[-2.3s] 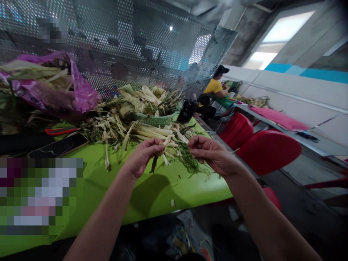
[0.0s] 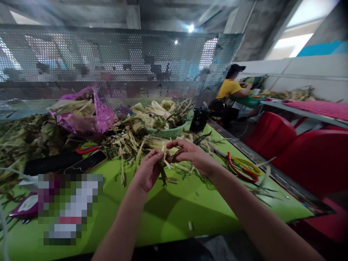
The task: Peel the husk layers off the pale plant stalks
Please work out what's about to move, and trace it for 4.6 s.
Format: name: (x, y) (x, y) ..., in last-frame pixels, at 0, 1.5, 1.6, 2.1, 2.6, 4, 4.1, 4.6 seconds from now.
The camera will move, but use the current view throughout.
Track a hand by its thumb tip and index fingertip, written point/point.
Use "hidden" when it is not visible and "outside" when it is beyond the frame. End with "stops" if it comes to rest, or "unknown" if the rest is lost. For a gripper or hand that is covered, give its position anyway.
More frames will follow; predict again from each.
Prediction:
pale plant stalk with husk: (164, 156) (169, 157) (170, 158) (165, 154) (172, 164) (166, 155) (166, 156) (173, 164)
left hand: (164, 153)/(163, 154) (170, 157)/(167, 158) (171, 158)/(168, 159) (168, 155)/(164, 157) (176, 164)/(172, 165) (166, 156)/(163, 156) (166, 158)/(165, 158) (176, 166)/(173, 164)
right hand: (176, 159)/(168, 148) (173, 152)/(173, 151) (171, 153)/(174, 153) (176, 156)/(175, 158) (176, 156)/(178, 158) (172, 159)/(168, 162) (172, 159)/(168, 164) (175, 155)/(174, 156)

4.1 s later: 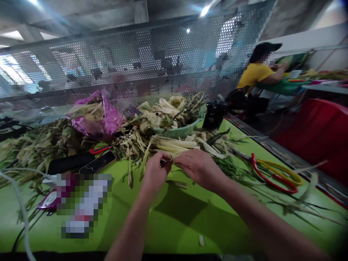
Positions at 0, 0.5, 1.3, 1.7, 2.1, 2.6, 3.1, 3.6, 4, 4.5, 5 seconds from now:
pale plant stalk with husk: (172, 159) (179, 168) (171, 158) (171, 161) (178, 162) (174, 158) (174, 160) (174, 156) (173, 159) (172, 160) (175, 161)
left hand: (172, 162)/(171, 162) (183, 171)/(180, 169) (170, 160)/(170, 161) (169, 164)/(172, 165) (178, 164)/(173, 162) (170, 160)/(171, 159) (170, 162)/(174, 161) (170, 168)/(172, 153) (165, 158)/(166, 155) (170, 158)/(171, 157) (174, 160)/(175, 161)
right hand: (179, 163)/(175, 168) (182, 158)/(181, 159) (178, 163)/(178, 169) (176, 164)/(175, 169) (179, 158)/(180, 157) (177, 161)/(176, 162) (173, 159)/(175, 160) (178, 157)/(179, 159) (178, 158)/(179, 160) (177, 160)/(178, 161) (176, 160)/(180, 165)

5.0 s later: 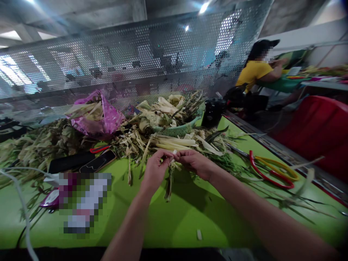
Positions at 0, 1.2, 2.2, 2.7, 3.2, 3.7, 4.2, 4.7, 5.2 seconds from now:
pale plant stalk with husk: (173, 159) (174, 168) (175, 164) (175, 164) (174, 161) stops
left hand: (172, 158)/(173, 158) (178, 166)/(173, 166) (177, 162)/(171, 161) (174, 162)/(169, 161) (171, 164)/(169, 161) (170, 163)/(172, 160) stops
right hand: (174, 157)/(178, 162) (176, 160)/(173, 162) (180, 159)/(178, 161) (180, 162)/(178, 164) (179, 162)/(176, 162) (179, 163)/(178, 163) (179, 159)/(176, 158) stops

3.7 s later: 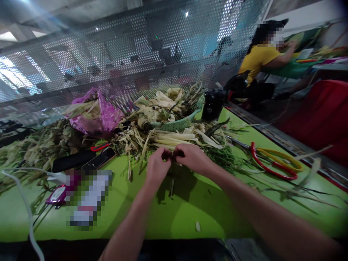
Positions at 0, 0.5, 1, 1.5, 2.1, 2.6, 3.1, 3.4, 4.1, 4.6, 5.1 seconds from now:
left hand: (169, 158)/(171, 155) (168, 156)/(172, 155) (168, 157)/(173, 155) (168, 157)/(172, 155) (170, 156)/(170, 155) (170, 155)/(169, 155) (171, 152)/(167, 153) (171, 153)/(167, 154) (172, 156)/(171, 154) (177, 157)/(173, 156) (174, 156)/(172, 156)
right hand: (178, 158)/(176, 158) (178, 154)/(175, 153) (178, 155)/(174, 154) (178, 154)/(175, 153) (181, 154)/(179, 154) (176, 153)/(176, 154) (178, 154)/(177, 155) (179, 155)/(179, 156) (176, 152)/(176, 155) (175, 152)/(175, 154) (178, 151)/(169, 149)

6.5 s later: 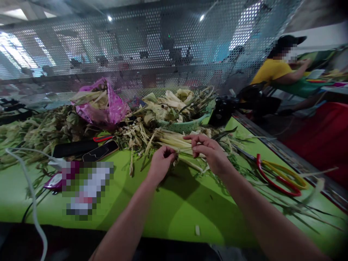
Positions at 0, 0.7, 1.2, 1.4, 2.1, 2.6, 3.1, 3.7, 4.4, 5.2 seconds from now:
right hand: (194, 149)/(195, 149) (189, 146)/(188, 145) (179, 154)/(177, 153) (180, 155)/(178, 154) (181, 155)/(180, 155) (181, 155)/(180, 156) (181, 154)/(180, 156) (179, 152)/(179, 155) stops

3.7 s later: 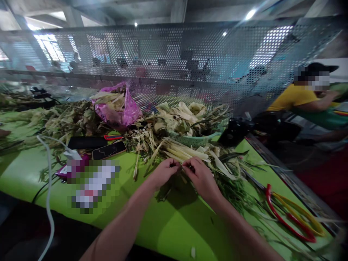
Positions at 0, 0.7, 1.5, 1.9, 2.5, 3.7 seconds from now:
left hand: (179, 168)/(179, 168) (182, 166)/(180, 167) (184, 167)/(182, 168) (178, 162)/(177, 164) (172, 159)/(171, 161) (185, 167)/(184, 169)
right hand: (185, 166)/(184, 169) (185, 166)/(184, 166) (184, 165)/(186, 167) (185, 164)/(189, 168) (184, 168)/(183, 168) (189, 160)/(189, 164)

